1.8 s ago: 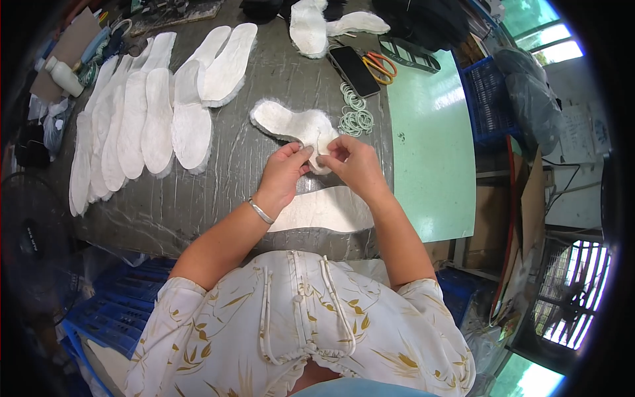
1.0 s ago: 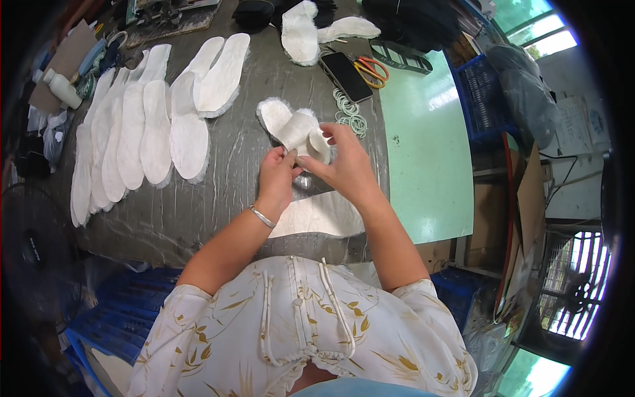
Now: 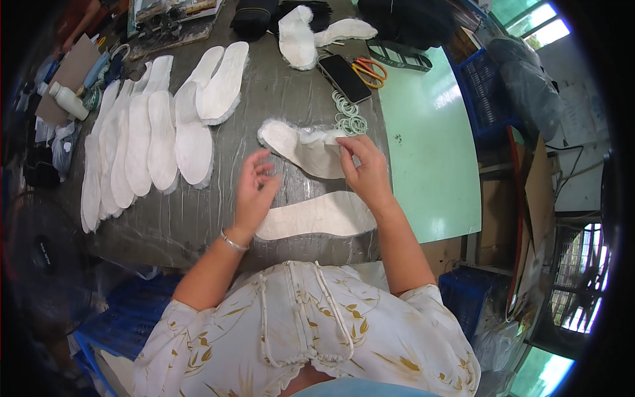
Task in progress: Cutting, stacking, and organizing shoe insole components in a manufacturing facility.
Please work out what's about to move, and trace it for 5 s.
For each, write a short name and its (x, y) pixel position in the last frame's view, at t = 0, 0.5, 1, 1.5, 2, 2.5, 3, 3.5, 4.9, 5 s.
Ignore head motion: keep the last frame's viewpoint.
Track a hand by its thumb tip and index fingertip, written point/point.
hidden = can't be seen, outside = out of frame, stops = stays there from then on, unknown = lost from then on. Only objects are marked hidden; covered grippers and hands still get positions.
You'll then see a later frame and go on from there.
white fleece insole: (306, 149) (331, 142) (280, 114) (271, 100) (265, 94) (259, 113) (260, 103) (263, 104) (262, 98) (262, 98)
white fleece insole: (297, 38) (297, 38) (297, 38) (297, 38) (297, 38) (297, 38) (297, 38) (297, 38) (306, 50) (305, 77)
left hand: (276, 178)/(269, 156) (302, 135)/(302, 134) (264, 89)/(273, 80) (273, 90)/(271, 82) (267, 77)/(262, 73) (266, 92)/(267, 90) (262, 80)/(264, 77) (265, 82)/(268, 80) (225, 147)/(224, 136) (232, 158)/(232, 146)
right hand: (345, 150)/(341, 142) (383, 134)/(379, 127) (333, 132)/(325, 125) (278, 134)/(263, 142) (261, 137)/(246, 141) (228, 195)/(216, 191) (277, 141)/(277, 138) (282, 126)/(281, 133) (318, 73)/(314, 70) (317, 117)/(315, 113)

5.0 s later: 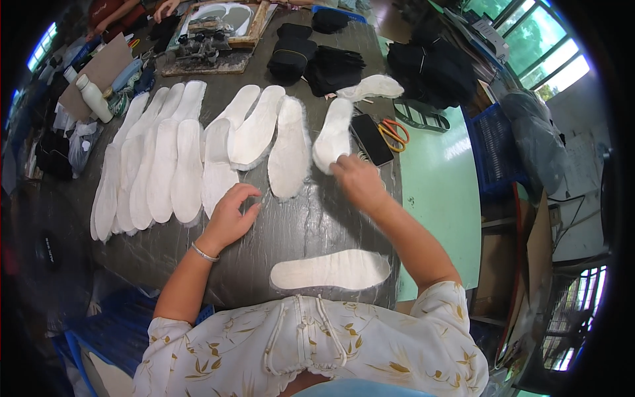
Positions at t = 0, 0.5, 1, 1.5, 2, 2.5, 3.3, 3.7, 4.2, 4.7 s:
white fleece insole: (333, 135) (331, 150) (331, 154) (332, 156) (332, 157) (339, 158) stops
left hand: (257, 207)/(258, 195) (322, 206)/(327, 194) (320, 205)/(325, 200) (318, 208)/(323, 201) (310, 212)/(317, 201) (285, 287)/(290, 253) (186, 330)/(162, 322) (140, 384)/(131, 387) (144, 387)/(138, 391) (136, 385)/(125, 387)
right hand: (341, 177)/(339, 174) (334, 199)/(335, 180) (340, 202)/(341, 197) (344, 201)/(344, 200) (333, 199)/(334, 198) (367, 227)/(380, 219) (385, 220)/(381, 213) (175, 363)/(160, 363) (134, 372)/(132, 371) unknown

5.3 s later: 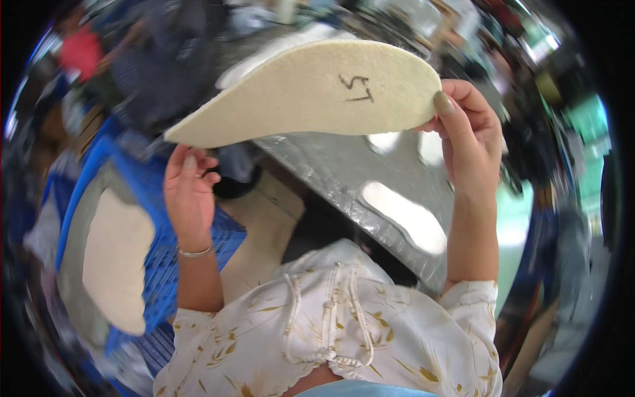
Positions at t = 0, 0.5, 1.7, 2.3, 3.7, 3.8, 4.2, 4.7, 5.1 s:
white fleece insole: (404, 215) (404, 215) (404, 215) (404, 215) (404, 215) (404, 215) (404, 215) (404, 215) (394, 183)
beige insole marked L5: (313, 91) (441, 201) (405, 222) (406, 224) (412, 216) (411, 216) (411, 214) (425, 221) (408, 197)
left hand: (190, 163)/(190, 141) (363, 176)/(361, 171) (335, 176)/(333, 177) (337, 179)/(335, 179) (373, 181)/(365, 185) (374, 181)/(366, 184) (375, 181)/(367, 182) (376, 180)/(370, 172) (371, 189)/(364, 183)
right hand: (439, 100)/(427, 91) (467, 245)/(464, 245) (433, 254)/(427, 256) (433, 254)/(427, 256) (442, 247)/(438, 252) (442, 248)/(438, 253) (446, 247)/(445, 251) (381, 210)/(400, 177) (388, 213)/(409, 178)

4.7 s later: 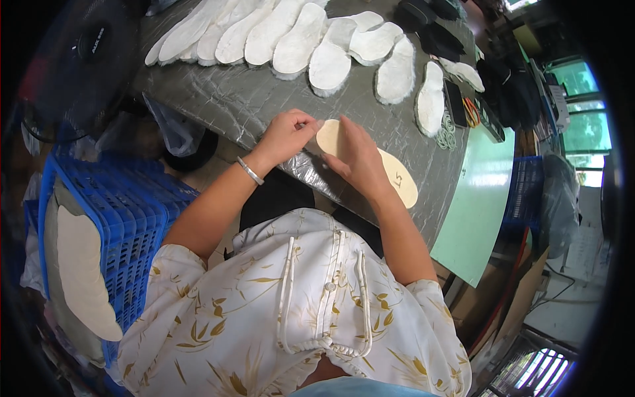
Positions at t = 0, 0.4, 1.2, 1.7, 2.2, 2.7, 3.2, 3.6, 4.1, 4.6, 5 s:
white fleece insole: (314, 147) (322, 144) (316, 147) (319, 138) (359, 154) (356, 164) (353, 174) (351, 181) (393, 165) (379, 120) (369, 145)
beige insole marked L5: (382, 169) (355, 145) (341, 149) (382, 173) (356, 175) (352, 174) (363, 168) (361, 171) (392, 158) (367, 112) (364, 141)
left hand: (317, 126)/(311, 117) (314, 136)/(308, 131) (314, 141)/(320, 137) (323, 149)/(321, 129) (306, 162)/(315, 137) (304, 135)/(303, 117) (332, 196)/(353, 165) (336, 203)/(355, 168) (376, 166)/(394, 156) (336, 86)/(352, 80) (309, 111)/(306, 95)
right hand: (328, 160)/(346, 118) (336, 163)/(357, 118) (329, 166)/(344, 125) (328, 170)/(347, 128) (385, 190)/(400, 162) (409, 203)/(416, 187) (361, 226)/(374, 200) (376, 223)/(394, 198) (415, 194)/(436, 167) (381, 184)/(401, 148) (387, 187)/(388, 172)

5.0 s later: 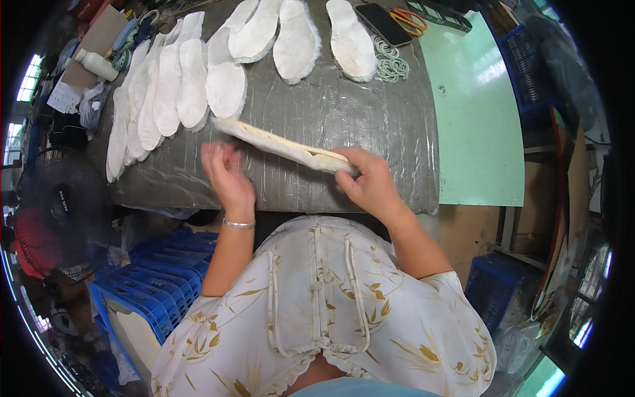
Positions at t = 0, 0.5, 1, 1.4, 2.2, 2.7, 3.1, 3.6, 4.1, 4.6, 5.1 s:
white fleece insole: (285, 149) (319, 155) (327, 160) (259, 135) (333, 157) (335, 157) (353, 133) (350, 134) (318, 129) (315, 141) (319, 140)
beige insole marked L5: (288, 142) (322, 147) (335, 150) (261, 125) (339, 149) (341, 147) (354, 119) (344, 73) (327, 72) (313, 72) (311, 71)
left hand: (226, 148)/(222, 132) (313, 155)/(317, 141) (324, 163)/(331, 145) (325, 163)/(333, 146) (329, 164)/(334, 146) (329, 157)/(336, 144) (318, 137)/(321, 124) (326, 122)/(320, 104) (314, 64)/(315, 72) (310, 60)/(298, 80) (324, 52)/(306, 77)
right hand: (340, 172)/(333, 156) (365, 163)/(365, 150) (350, 165)/(348, 156) (347, 165)/(347, 158) (366, 165)/(367, 151) (373, 171)/(378, 160) (376, 142)/(392, 119) (381, 100)/(384, 81) (342, 87)/(333, 71) (329, 97)/(321, 86) (330, 82)/(331, 73)

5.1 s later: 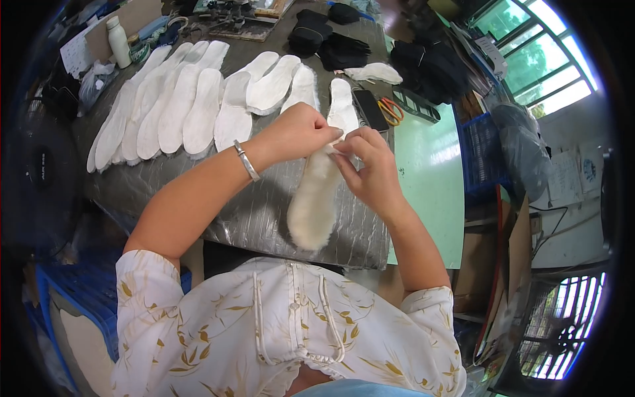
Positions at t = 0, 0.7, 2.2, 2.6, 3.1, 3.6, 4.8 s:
white fleece insole: (315, 198) (327, 190) (341, 191) (348, 178) (339, 186) (335, 176) (304, 165)
beige insole marked L5: (325, 147) (327, 148) (345, 172) (349, 162) (348, 170) (334, 141) (314, 155)
left hand: (334, 134)/(315, 148) (303, 140)/(354, 154) (350, 210)/(360, 172) (328, 174)/(344, 159) (321, 185)/(337, 168) (300, 140)/(315, 133) (268, 129)/(285, 122)
right hand: (335, 158)/(340, 153) (348, 176)/(349, 165) (370, 177)/(368, 169) (365, 191)/(382, 154) (362, 190)/(369, 180) (359, 172)/(371, 131) (331, 184)/(333, 171)

